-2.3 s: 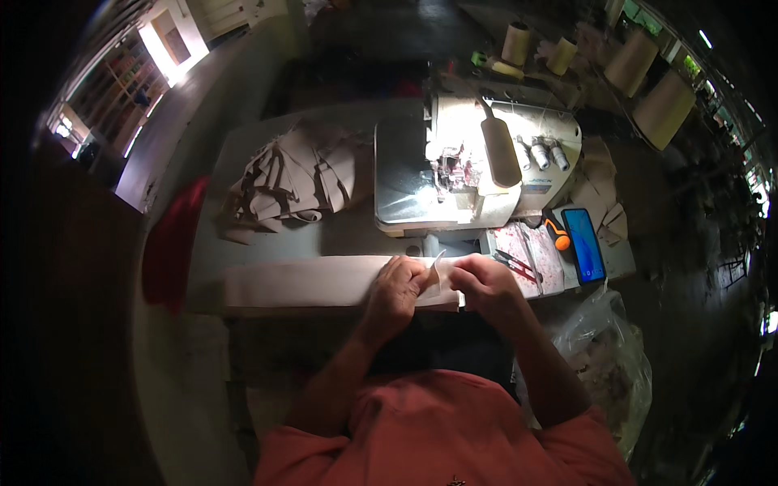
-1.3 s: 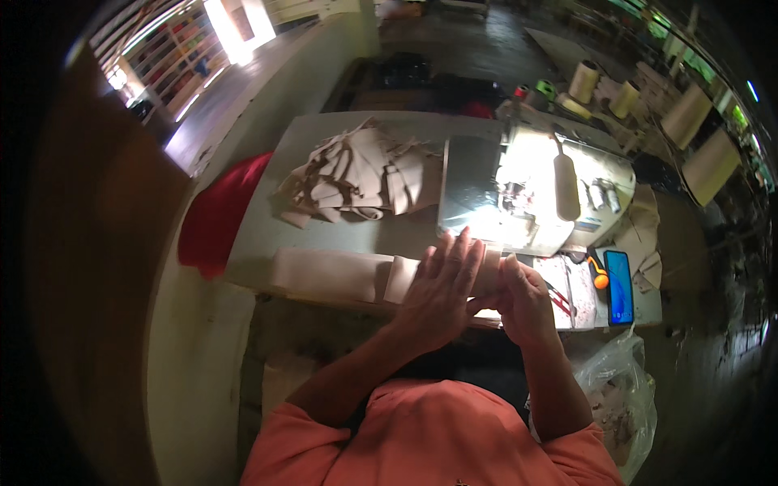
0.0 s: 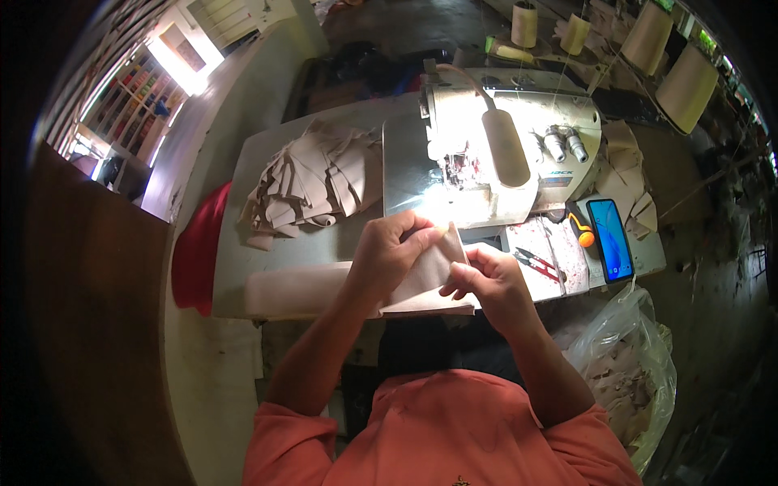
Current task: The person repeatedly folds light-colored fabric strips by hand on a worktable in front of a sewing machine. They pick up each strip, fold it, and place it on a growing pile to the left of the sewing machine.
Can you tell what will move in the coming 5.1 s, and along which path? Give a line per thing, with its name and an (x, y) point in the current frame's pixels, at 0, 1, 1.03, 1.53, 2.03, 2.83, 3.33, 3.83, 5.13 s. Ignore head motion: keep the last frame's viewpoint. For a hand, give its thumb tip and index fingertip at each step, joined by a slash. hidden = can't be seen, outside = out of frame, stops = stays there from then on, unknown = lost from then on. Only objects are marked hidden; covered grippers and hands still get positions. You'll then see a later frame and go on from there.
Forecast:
beige fabric strip: (423, 267) (408, 225) (408, 223) (393, 152) (374, 153) (374, 153) (374, 153) (374, 153) hidden
beige fabric strip: (310, 292) (310, 292) (310, 292) (310, 292) (350, 288) (395, 282) (427, 271) (430, 237) (363, 154)
beige fabric strip: hidden hidden hidden hidden hidden (304, 290) (304, 290) (304, 290) (351, 289)
left hand: (435, 233)/(431, 229) (432, 228)/(439, 211) (430, 219)/(436, 202) (417, 173)/(412, 160) (437, 290)/(431, 286) (459, 311)/(429, 241) (434, 236)/(430, 236) (434, 213)/(438, 201) (443, 291)/(439, 290)
right hand: (454, 270)/(450, 267) (453, 235)/(446, 224) (454, 236)/(447, 225) (511, 277)/(503, 270) (449, 280)/(453, 280) (445, 279)/(436, 275) (449, 272)/(446, 262) (455, 243)/(452, 226) (480, 279)/(476, 278)

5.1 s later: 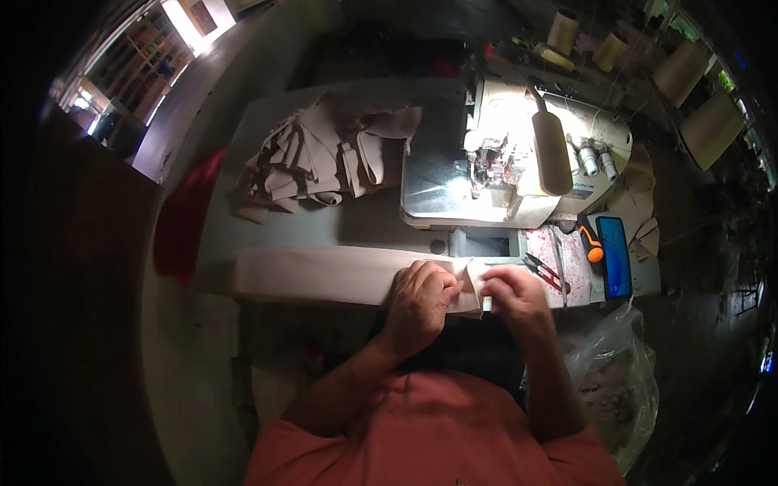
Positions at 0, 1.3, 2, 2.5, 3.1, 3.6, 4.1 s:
beige fabric strip: (353, 276) (435, 284) (442, 226) (409, 172) (395, 127) stops
beige fabric strip: hidden (408, 252) (408, 252) (408, 252) (360, 274) (340, 292) (371, 295)
left hand: (452, 289)/(448, 287) (458, 246)/(449, 249) (449, 203)/(457, 193) (434, 179)/(447, 160) (456, 289)/(453, 288) (302, 285)/(337, 265) (470, 314)/(444, 232)
right hand: (491, 281)/(486, 279) (465, 286)/(463, 265) (468, 241)/(466, 227) (492, 248)/(484, 237) (525, 282)/(518, 273) (491, 271)/(486, 265) (464, 271)/(447, 275)

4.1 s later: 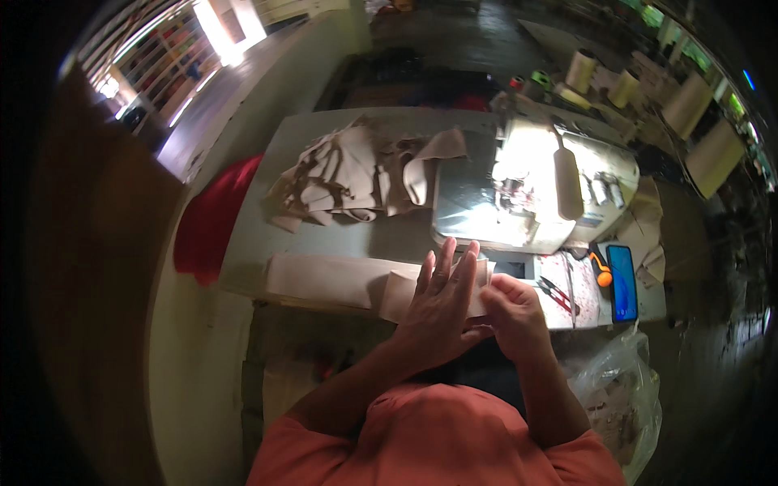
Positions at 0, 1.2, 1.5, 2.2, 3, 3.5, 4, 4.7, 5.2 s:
beige fabric strip: (419, 292) (474, 250) (473, 233) (431, 180) (446, 298) (452, 320) (466, 362) (467, 362) (363, 182)
left hand: (492, 324)/(475, 248) (479, 235)/(481, 229) (481, 217)/(486, 211) (467, 204)/(462, 178) (456, 280)/(437, 277) (426, 279)/(431, 294) (448, 317)/(453, 330) (456, 336)/(459, 318) (428, 217)/(426, 196)
right hand: (489, 284)/(474, 287) (491, 266)/(496, 253) (495, 251)/(492, 240) (534, 286)/(526, 278) (479, 285)/(482, 275) (511, 295)/(506, 296) (527, 328)/(519, 331) (525, 338)/(517, 335) (537, 326)/(531, 316)

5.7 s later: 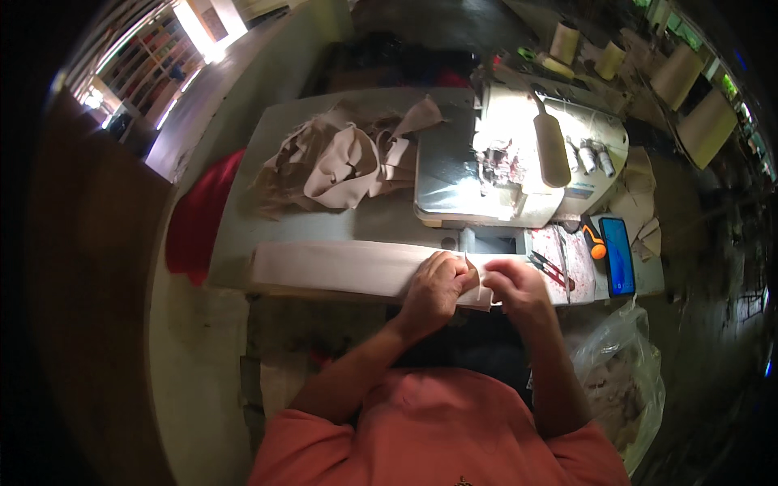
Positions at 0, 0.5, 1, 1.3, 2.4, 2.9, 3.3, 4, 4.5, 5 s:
beige fabric strip: (365, 269) (365, 263) (404, 271) (447, 277) (444, 202) (423, 165) (427, 215) (466, 291) (488, 282) (487, 262)
left hand: (465, 277)/(462, 277) (238, 253)/(252, 229) (481, 307)/(464, 234) (465, 247)/(461, 245) (465, 209)/(472, 192) (451, 167)/(446, 139) (425, 219)/(426, 205) (459, 282)/(458, 282) (451, 238)/(448, 238) (462, 226)/(462, 225)
right hand: (496, 275)/(490, 276) (511, 256)/(499, 255) (471, 281)/(461, 266) (470, 278)/(466, 267) (484, 227)/(476, 218) (520, 267)/(513, 259) (488, 276)/(489, 258) (498, 291)/(499, 288) (527, 256)/(523, 257) (538, 246)/(538, 241)

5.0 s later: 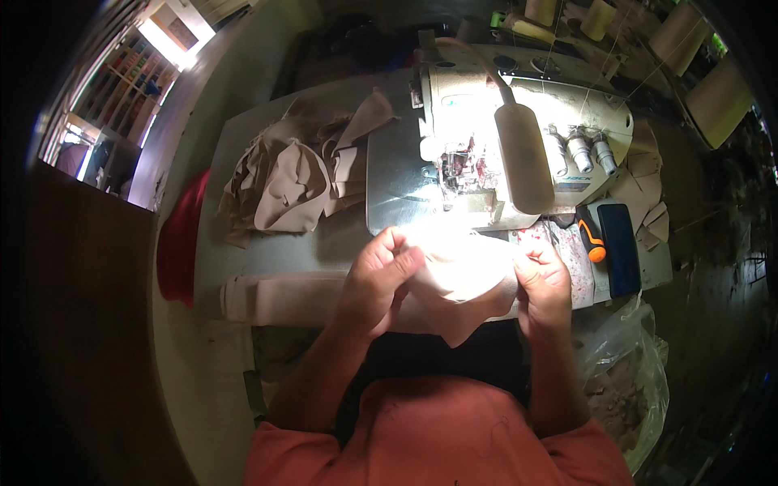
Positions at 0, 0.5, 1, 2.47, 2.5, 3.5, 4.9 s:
beige fabric strip: (459, 282) (442, 282) (445, 290) (279, 195) stops
beige fabric strip: (304, 299) (304, 299) (304, 299) (338, 307) (324, 313) (399, 317) (374, 153)
left hand: (420, 252)/(423, 247) (396, 250)/(403, 243) (397, 258)/(404, 259) (421, 333)/(412, 326) (388, 327)/(390, 318) (424, 286)/(427, 259) (410, 156)/(423, 138)
right hand: (520, 260)/(519, 253) (522, 259)/(520, 256) (526, 260)/(524, 256) (442, 288)/(446, 285) (443, 288)/(445, 285) (436, 314)/(429, 299) (497, 274)/(488, 263)

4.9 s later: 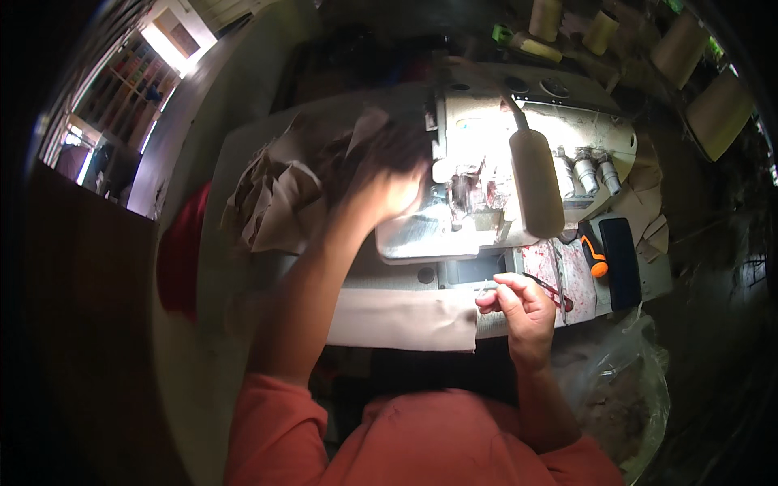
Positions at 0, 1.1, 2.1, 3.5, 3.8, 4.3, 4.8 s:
beige fabric strip: (383, 170) (373, 155) (373, 155) hidden hidden hidden hidden
beige fabric strip: (371, 318) (361, 313) (431, 317) (384, 150) (369, 158) stops
beige fabric strip: hidden hidden (290, 330) (290, 330) (350, 318) (340, 335) (359, 338)
left hand: (418, 174)/(432, 156) (240, 313)/(258, 283) (436, 296)/(434, 291) (414, 152)/(418, 140) (451, 317)/(444, 313) (418, 355)/(424, 346) (420, 335)/(393, 280)
right hand: (503, 291)/(494, 280) (495, 313)/(488, 304) (455, 333)/(453, 301) (500, 301)/(489, 289) (527, 314)/(517, 303) (462, 317)/(462, 319) (452, 308)/(435, 311)

